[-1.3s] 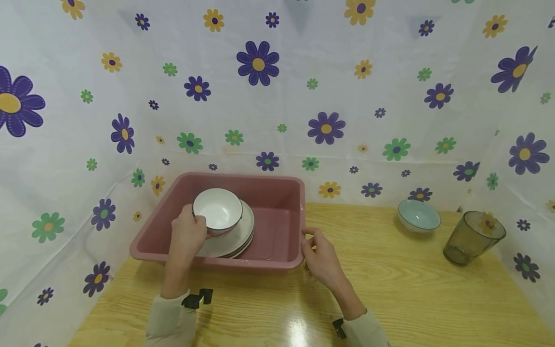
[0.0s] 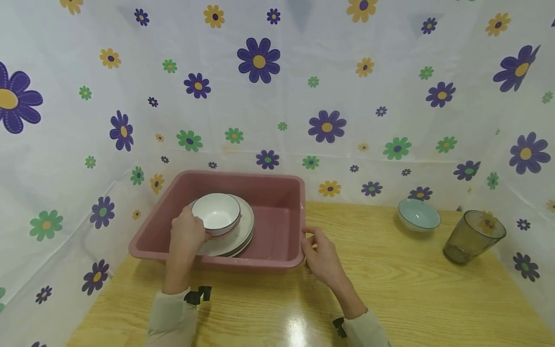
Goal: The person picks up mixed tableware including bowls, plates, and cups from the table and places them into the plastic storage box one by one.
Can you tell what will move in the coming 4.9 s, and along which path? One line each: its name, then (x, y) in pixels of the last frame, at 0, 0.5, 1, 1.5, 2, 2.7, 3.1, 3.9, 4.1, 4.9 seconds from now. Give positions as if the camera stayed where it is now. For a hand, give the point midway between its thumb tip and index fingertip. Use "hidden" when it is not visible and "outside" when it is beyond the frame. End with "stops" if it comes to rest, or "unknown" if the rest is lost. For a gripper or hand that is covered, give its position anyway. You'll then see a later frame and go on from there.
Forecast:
left hand: (190, 213) (190, 215) (189, 217) (188, 213) (188, 215) (186, 211) (183, 203) (219, 200) (232, 202) (267, 220)
right hand: (291, 230) (292, 230) (292, 230) (292, 230) (292, 230) (291, 230) (294, 230) (319, 224) (325, 222) (362, 215)

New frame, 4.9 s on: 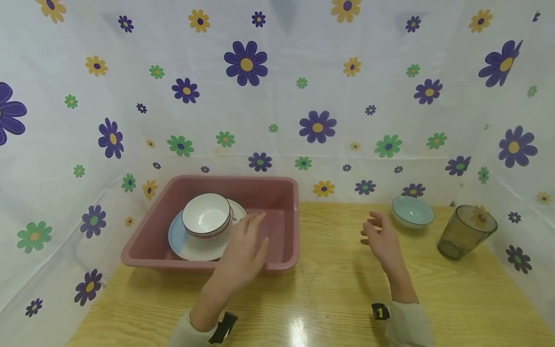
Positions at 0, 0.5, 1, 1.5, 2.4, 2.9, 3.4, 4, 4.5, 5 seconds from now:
light blue bowl: (413, 212) (413, 212) (413, 212) (413, 212) (413, 212) (413, 211) (406, 211) (397, 209) (387, 210) (385, 208)
left hand: (259, 223) (262, 226) (267, 229) (279, 238) (292, 244) (290, 243) (289, 242) (288, 242) (283, 236) (284, 229)
right hand: (355, 214) (374, 213) (389, 220) (393, 219) (394, 218) (398, 219) (396, 218) (390, 216) (382, 216) (378, 209)

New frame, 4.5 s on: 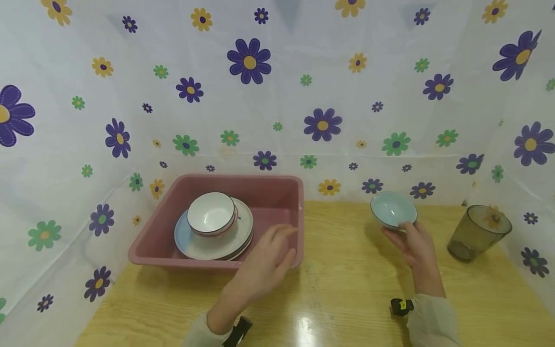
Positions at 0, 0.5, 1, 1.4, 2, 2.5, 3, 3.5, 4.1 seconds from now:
light blue bowl: (394, 210) (391, 208) (387, 206) (379, 209) (372, 221) (363, 240) (356, 261) (354, 264) (347, 260)
left hand: (286, 236) (288, 229) (302, 222) (305, 220) (312, 223) (318, 227) (323, 238) (321, 241) (315, 238)
right hand: (389, 216) (385, 208) (383, 208) (378, 212) (374, 216) (366, 227) (356, 240) (354, 241) (351, 238)

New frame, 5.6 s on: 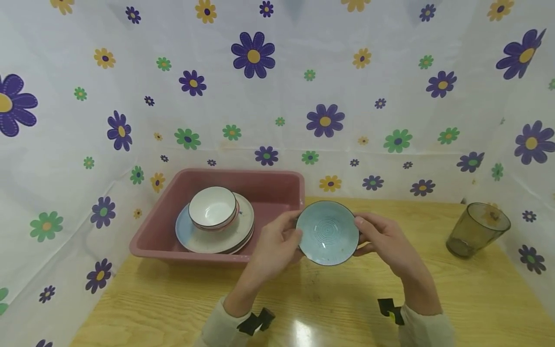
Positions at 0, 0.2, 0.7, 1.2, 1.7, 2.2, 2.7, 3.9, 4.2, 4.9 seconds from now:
light blue bowl: (328, 232) (323, 229) (314, 225) (296, 215) (270, 206) (234, 192) (214, 189) (211, 201) stops
left hand: (294, 217) (289, 216) (280, 213) (265, 205) (240, 201) (209, 194) (190, 193) (187, 197) stops
right hand: (336, 216) (333, 214) (325, 212) (317, 213) (306, 218) (300, 221) (295, 223) (290, 228) stops

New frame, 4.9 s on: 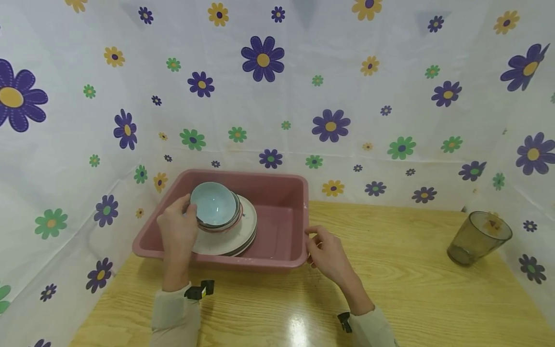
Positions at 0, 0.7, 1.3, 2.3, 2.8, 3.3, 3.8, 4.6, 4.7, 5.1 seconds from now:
left hand: (188, 197) (188, 205) (191, 208) (190, 208) (190, 206) (193, 203) (214, 201) (259, 214) (266, 217) (284, 230)
right hand: (294, 231) (293, 230) (294, 231) (294, 231) (294, 231) (297, 231) (305, 230) (334, 229) (338, 227) (360, 226)

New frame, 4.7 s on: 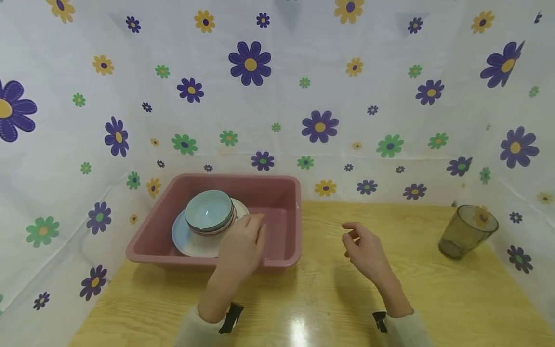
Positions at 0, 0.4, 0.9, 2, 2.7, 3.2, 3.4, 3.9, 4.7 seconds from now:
left hand: (257, 218) (275, 230) (284, 237) (289, 242) (289, 244) (288, 251) stops
right hand: (330, 226) (351, 224) (382, 219) (460, 221) (462, 219) (455, 222) (454, 221) (456, 222) (452, 219)

